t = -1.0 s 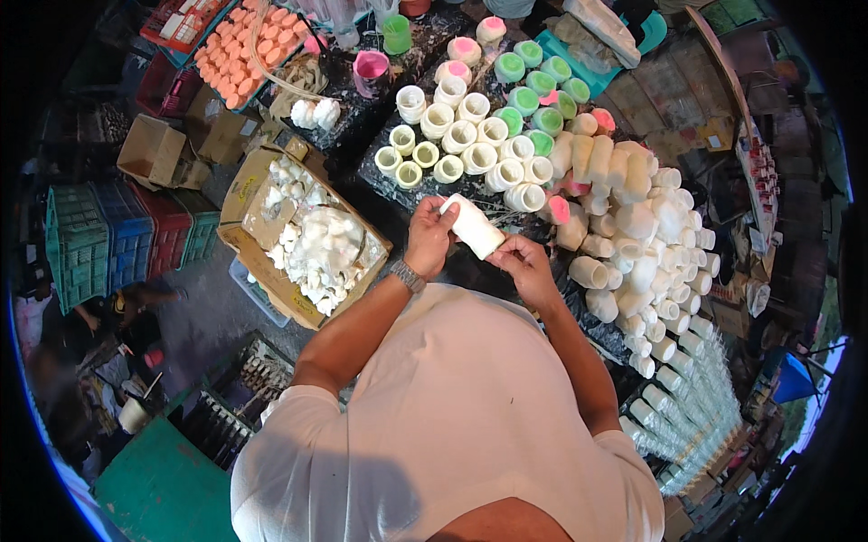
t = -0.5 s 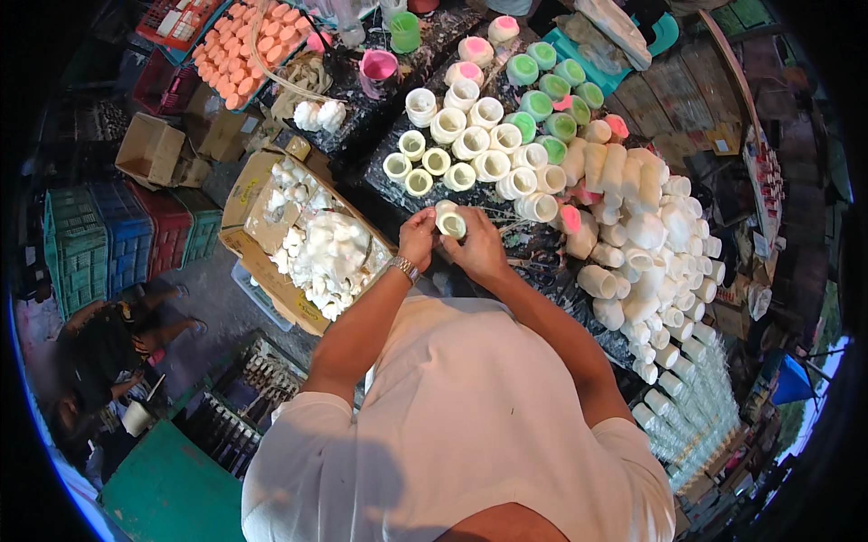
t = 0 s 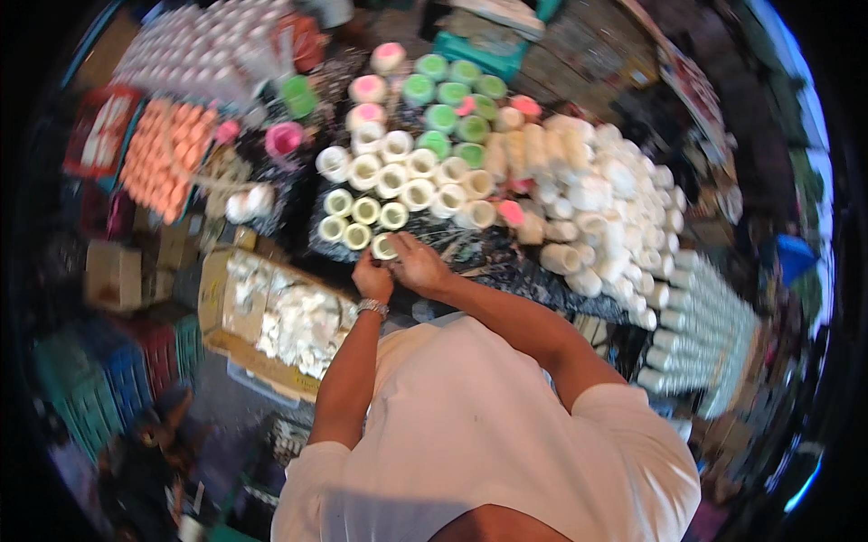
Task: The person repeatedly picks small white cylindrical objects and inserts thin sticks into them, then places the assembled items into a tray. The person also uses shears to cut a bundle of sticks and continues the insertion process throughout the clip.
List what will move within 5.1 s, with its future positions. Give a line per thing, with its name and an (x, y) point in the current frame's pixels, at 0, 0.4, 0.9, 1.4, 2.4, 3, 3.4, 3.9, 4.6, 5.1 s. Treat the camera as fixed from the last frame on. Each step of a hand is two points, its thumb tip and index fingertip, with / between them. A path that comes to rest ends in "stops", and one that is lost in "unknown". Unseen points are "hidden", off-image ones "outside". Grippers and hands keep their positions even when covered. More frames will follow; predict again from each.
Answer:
white cylindrical mold: hidden hidden hidden hidden (535, 153) (538, 148) (547, 150) (585, 229) (527, 287) (480, 278)
thin wick stick: hidden hidden hidden hidden (462, 250) hidden hidden hidden (554, 251) hidden
left hand: (388, 260)/(380, 246) (385, 252)/(376, 245) (387, 290)/(375, 288) (406, 288)/(396, 287) (409, 303)/(401, 290) (450, 263)/(429, 223) (446, 250)/(434, 226) (471, 263)/(466, 258) (519, 289)/(513, 255) (489, 280)/(477, 259)
right hand: (394, 264)/(392, 240) (465, 280)/(468, 262) (520, 286)/(524, 275) (500, 279)/(499, 267) (449, 243)/(447, 238) (532, 163)/(536, 153) (540, 163)/(544, 152) (598, 228)/(595, 215) (532, 258)/(526, 246) (492, 268)/(485, 242)

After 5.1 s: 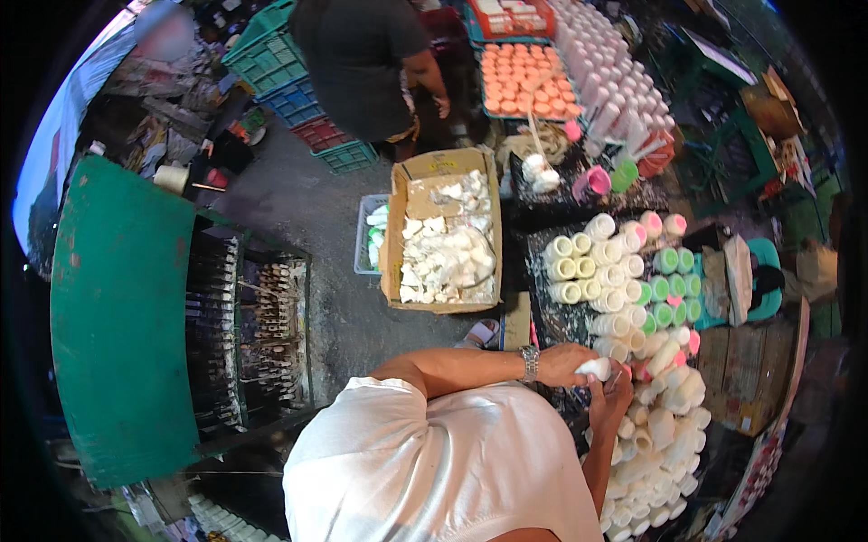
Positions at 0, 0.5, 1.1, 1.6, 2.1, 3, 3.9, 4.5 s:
white cylindrical mold: (594, 369) (606, 372) (618, 396) (614, 394) (622, 397) (624, 397) (620, 390) (603, 374)
thin wick stick: hidden hidden (617, 417) (627, 403) (622, 411) hidden (620, 393) hidden
left hand: (586, 381)/(595, 364) (588, 380)/(602, 369) (592, 397)/(611, 394) (595, 405)/(609, 390) (596, 397)/(615, 390) (594, 390)/(617, 386) (594, 392)/(618, 380) (611, 367)/(614, 357)
right hand: (593, 379)/(609, 362) (592, 378)/(609, 368) (594, 397)/(615, 392) (607, 416)/(629, 396) (617, 424)/(622, 422) (606, 409)/(611, 415) (604, 405)/(608, 407) (637, 393)/(644, 384)

